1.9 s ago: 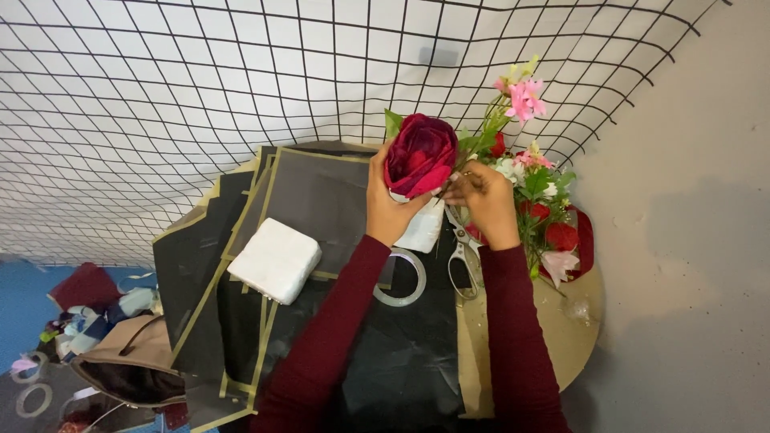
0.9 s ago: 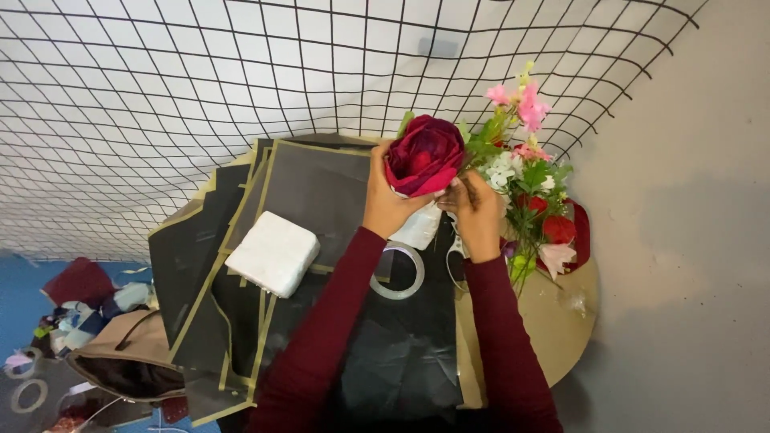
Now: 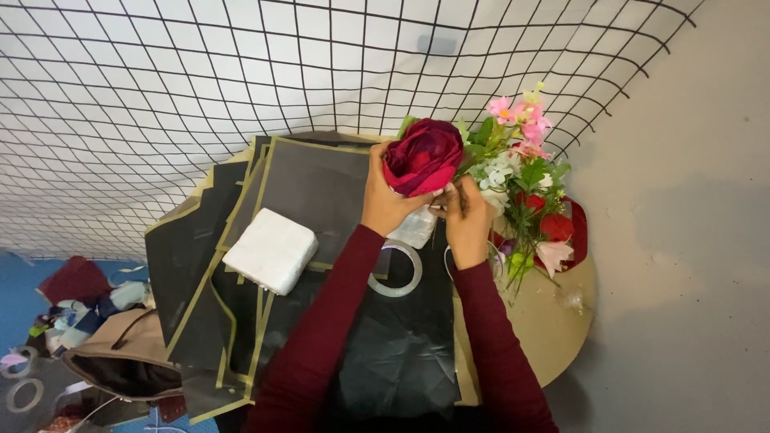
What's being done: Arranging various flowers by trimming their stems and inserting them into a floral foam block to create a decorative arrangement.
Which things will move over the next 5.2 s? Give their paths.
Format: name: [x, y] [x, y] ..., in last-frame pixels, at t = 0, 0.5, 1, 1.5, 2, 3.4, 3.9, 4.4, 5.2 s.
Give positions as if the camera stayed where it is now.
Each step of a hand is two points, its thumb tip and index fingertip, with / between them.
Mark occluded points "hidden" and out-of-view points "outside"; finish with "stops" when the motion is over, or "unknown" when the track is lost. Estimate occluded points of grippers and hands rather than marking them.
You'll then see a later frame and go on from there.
pink daisy sprig: [513, 121] [502, 123] [493, 122] [473, 144] [469, 144] [459, 153] [481, 170] [477, 146] [471, 173]
left hand: [442, 193]/[399, 142] [444, 195]/[401, 146] [440, 196]/[398, 147] [441, 202]/[393, 147] [423, 201]/[360, 142] [437, 209]/[368, 127] [432, 200]/[395, 122] [433, 204]/[394, 128] [442, 190]/[388, 138]
right hand: [450, 183]/[445, 193] [452, 189]/[448, 200] [443, 193]/[445, 198] [432, 206]/[431, 201] [442, 199]/[437, 189] [443, 201]/[454, 172] [461, 196]/[460, 170] [480, 170]/[478, 184] [440, 198]/[452, 174]

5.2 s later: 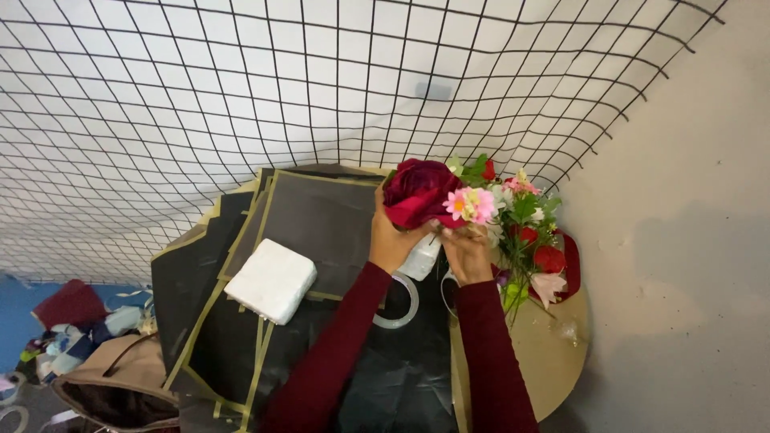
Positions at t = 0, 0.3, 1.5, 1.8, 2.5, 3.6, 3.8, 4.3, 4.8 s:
white foam block with large crimson rose: [417, 253] [416, 257] [409, 238] stops
pink daisy sprig: [469, 206] [471, 187] [461, 162] stops
pink daisy sprig: [520, 186] [520, 186] [520, 186] [520, 186] [520, 186] [484, 162] [507, 161] [571, 193] [537, 167]
left hand: [442, 221]/[392, 172] [440, 241]/[376, 172] [414, 252]/[389, 218] stops
right hand: [440, 229]/[451, 206] [432, 236]/[454, 211] [418, 244]/[432, 211] [418, 243]/[431, 209] [508, 249]/[522, 247] [453, 246]/[456, 239] [456, 247]/[457, 248] [444, 226]/[442, 228] [447, 222]/[441, 222]

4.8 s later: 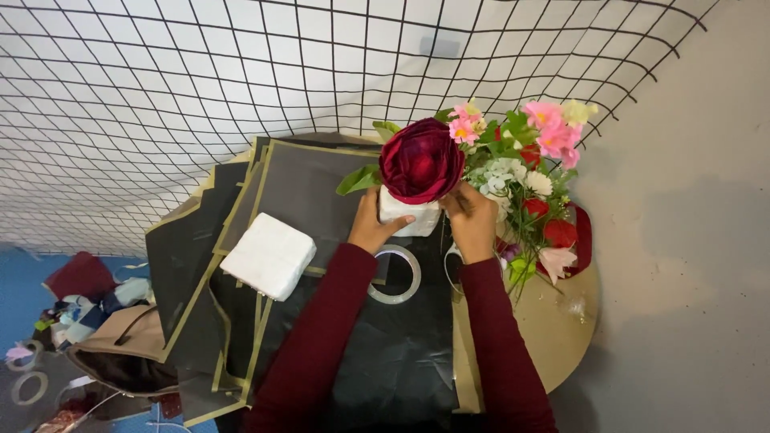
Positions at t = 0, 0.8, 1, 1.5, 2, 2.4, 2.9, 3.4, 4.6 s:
pink daisy sprig: [549, 132] [529, 128] [507, 131] [499, 105] [503, 135] [497, 130] [490, 141] [497, 137] [504, 147]

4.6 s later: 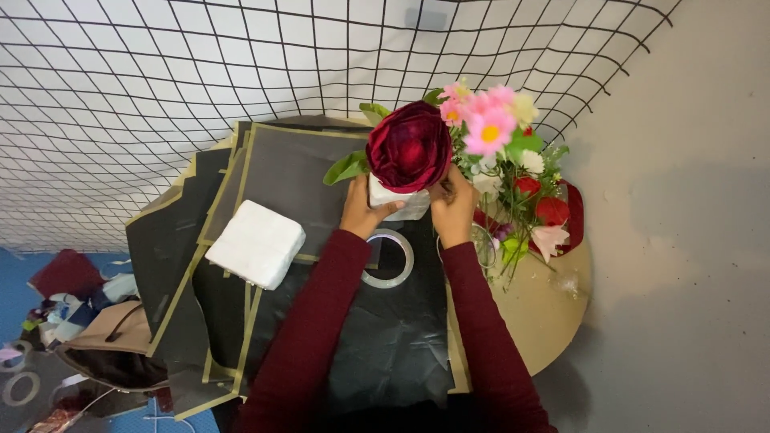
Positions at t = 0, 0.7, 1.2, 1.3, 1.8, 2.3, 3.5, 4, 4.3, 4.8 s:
pink daisy sprig: [494, 124] [495, 85] [509, 105] [519, 105] [484, 109] [451, 104] [455, 126] [466, 140] [471, 147] [462, 160]
left hand: [404, 207]/[374, 167] [405, 208]/[374, 164] [409, 209]/[392, 168] [409, 208]/[390, 165] [410, 207]/[385, 164] [405, 208]/[375, 167] [410, 212]/[380, 166] stops
right hand: [438, 177]/[429, 174] [433, 170]/[434, 171] [443, 173]/[447, 182] [443, 177]/[445, 183] [434, 173]/[433, 174] [432, 185]/[432, 184] [432, 182]/[436, 173] [434, 185]/[435, 187] [429, 192]/[432, 185] [426, 174]/[433, 168]

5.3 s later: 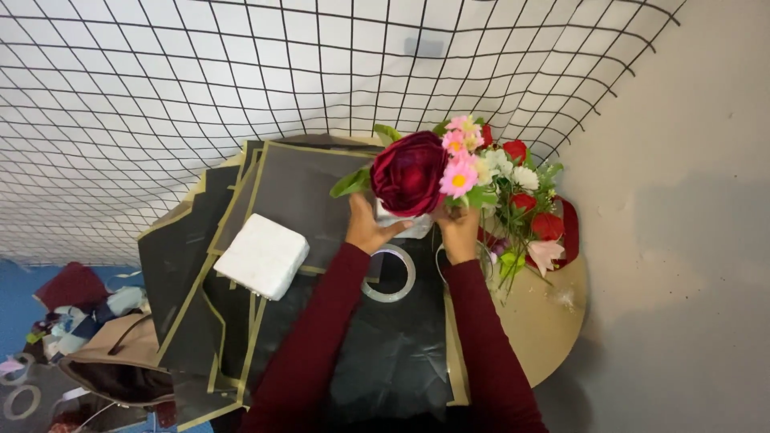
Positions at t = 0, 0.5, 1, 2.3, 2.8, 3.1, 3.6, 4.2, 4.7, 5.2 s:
white foam block with large crimson rose: [404, 223] [413, 225] [412, 227] [400, 213] [393, 208] [390, 206] [391, 208] stops
pink daisy sprig: [464, 179] [472, 187] [456, 202] [459, 167] [446, 149] stops
cream flower sprig with green leaves: hidden hidden hidden [487, 200] [486, 200] [484, 198] [507, 122] [515, 121] [533, 134] [581, 131]
left hand: [408, 226]/[371, 181] [440, 210]/[403, 140] [399, 183]/[406, 122] [404, 217]/[381, 177] [395, 207]/[370, 179] [390, 202]/[363, 176] [393, 203]/[368, 176] [398, 208]/[374, 178] [402, 212]/[370, 175] [397, 208]/[374, 181]
right hand: [429, 196]/[434, 181] [430, 213]/[428, 205] [430, 214]/[430, 196] [436, 201]/[439, 189] [498, 207]/[497, 198] [435, 213]/[437, 213] [464, 199]/[457, 192] [477, 194]/[470, 186] [475, 191]/[466, 194] [505, 192]/[499, 186]

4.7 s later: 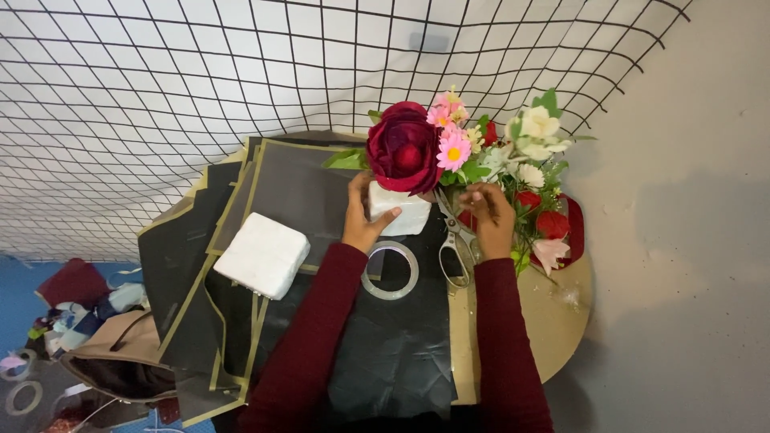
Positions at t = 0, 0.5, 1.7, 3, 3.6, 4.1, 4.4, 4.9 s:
cream flower sprig with green leaves: [537, 131] [585, 128] [534, 149] stops
pink daisy sprig with pale leaves: hidden hidden [488, 127] [348, 136] [324, 126] [359, 112] [362, 118] [368, 120]
left hand: [404, 209]/[371, 172] [399, 206]/[375, 178] [393, 202]/[364, 180] [391, 201]/[395, 206] [369, 186]/[371, 190] [384, 182]/[387, 164] [380, 182]/[385, 183] [378, 186]/[384, 189]
right hand: [477, 189]/[468, 192] [508, 190]/[502, 184] [472, 162]/[467, 162] [411, 205]/[428, 181] [411, 211]/[430, 182] stops

